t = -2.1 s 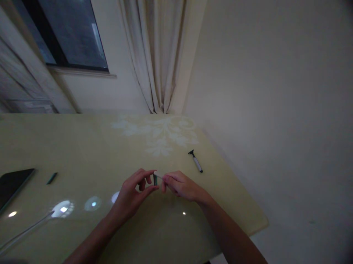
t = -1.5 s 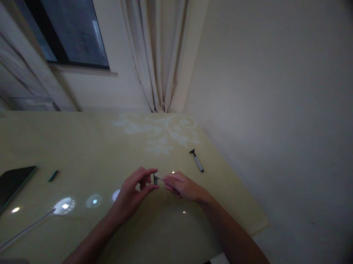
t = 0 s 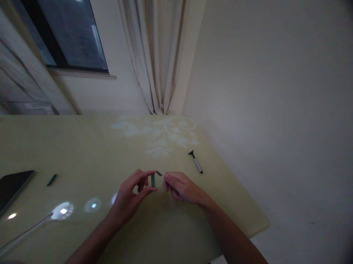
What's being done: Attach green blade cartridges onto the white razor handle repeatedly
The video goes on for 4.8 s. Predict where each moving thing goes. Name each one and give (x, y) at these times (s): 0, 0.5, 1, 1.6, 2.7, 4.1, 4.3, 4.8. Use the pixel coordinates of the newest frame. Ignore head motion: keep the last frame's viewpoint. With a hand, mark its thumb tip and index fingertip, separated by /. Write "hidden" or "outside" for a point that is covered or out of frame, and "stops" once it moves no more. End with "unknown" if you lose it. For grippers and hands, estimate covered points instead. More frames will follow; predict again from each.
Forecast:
white toothbrush with dark bristles: (166, 177) (164, 180) (165, 180) (162, 183) (165, 181) (160, 184) (165, 180) (163, 182)
right hand: (165, 175)/(167, 191) (160, 179)/(168, 191) stops

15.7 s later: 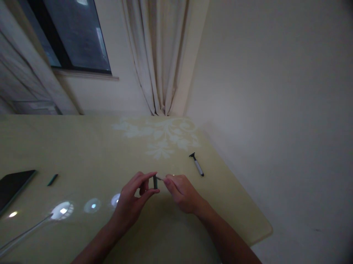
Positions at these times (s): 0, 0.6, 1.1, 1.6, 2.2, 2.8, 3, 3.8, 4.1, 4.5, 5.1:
green razor blade cartridge: (155, 183) (155, 183) (156, 179) (156, 182) (155, 181) (153, 178) (153, 177) (155, 181) (155, 181) (159, 174) (177, 157)
white toothbrush with dark bristles: (165, 180) (165, 181) (159, 186) (165, 179) (165, 180) (162, 183) (161, 184) (165, 179) (165, 179) (181, 165) (204, 160)
left hand: (156, 185)/(157, 173) (156, 186)/(158, 175) (156, 185)/(158, 173) (156, 185)/(157, 173) (156, 185)/(157, 172) (155, 182)/(155, 170) (155, 182)/(155, 170) (156, 184)/(157, 171) (156, 185)/(157, 172) (161, 178)/(161, 167) (177, 159)/(174, 154)
right hand: (161, 181)/(168, 194) (161, 182)/(167, 194) (159, 183)/(167, 194) (162, 179)/(168, 192) (161, 181)/(168, 193) (160, 183)/(167, 194) (160, 182)/(167, 194) (161, 180)/(166, 192) (161, 179)/(167, 192) (180, 161)/(179, 174) (197, 153)/(195, 158)

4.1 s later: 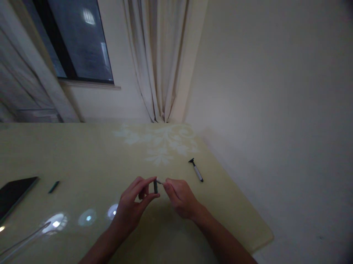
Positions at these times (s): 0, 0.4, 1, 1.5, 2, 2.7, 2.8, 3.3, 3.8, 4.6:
green razor blade cartridge: (156, 187) (159, 180) (177, 164) (168, 168) (168, 169) (172, 168) (172, 169) (172, 170) (173, 170) (173, 167)
white toothbrush with dark bristles: (165, 185) (180, 171) (203, 166) (193, 169) (189, 170) (193, 167) (193, 168) (191, 169) (188, 169) (185, 165)
white and black razor handle: (196, 170) (196, 170) (196, 170) (186, 168) (183, 172) (182, 172) (182, 172) (182, 172) (182, 172) (182, 169)
left hand: (157, 191)/(157, 178) (161, 185)/(161, 173) (177, 166)/(174, 161) (169, 171)/(169, 166) (169, 174)/(168, 167) (174, 172)/(173, 168) (174, 173)/(173, 168) (172, 173)/(171, 169) (154, 174)/(160, 174) (173, 168)/(170, 162)
right hand: (161, 185)/(167, 198) (179, 167)/(178, 180) (196, 159)/(195, 164) (187, 170)/(188, 170) (182, 170)/(184, 172) (190, 165)/(188, 169) (190, 165)/(188, 169) (190, 169)/(188, 166) (188, 168)/(185, 165) (182, 168)/(183, 170)

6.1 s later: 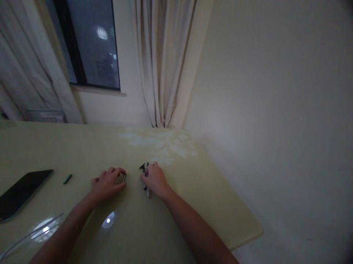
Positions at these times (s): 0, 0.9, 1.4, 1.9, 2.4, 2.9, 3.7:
white toothbrush with dark bristles: (148, 180) (151, 175) (151, 176) (151, 176) (152, 176) (154, 170) (154, 170)
white and black razor handle: (145, 176) (140, 178) (140, 178) (140, 178) (139, 176) (148, 171) (157, 186)
left hand: (123, 181)/(125, 175) (120, 181)/(121, 174) (121, 179)/(123, 174) (126, 175)/(125, 172) (143, 181)/(137, 190) (147, 178)/(142, 186) (155, 189)/(156, 172)
right hand: (143, 175)/(146, 174) (148, 177)/(146, 175) (147, 179)/(146, 177) (147, 179)/(146, 176) (149, 176)/(146, 176) (150, 165)/(148, 171) (159, 180)/(158, 192)

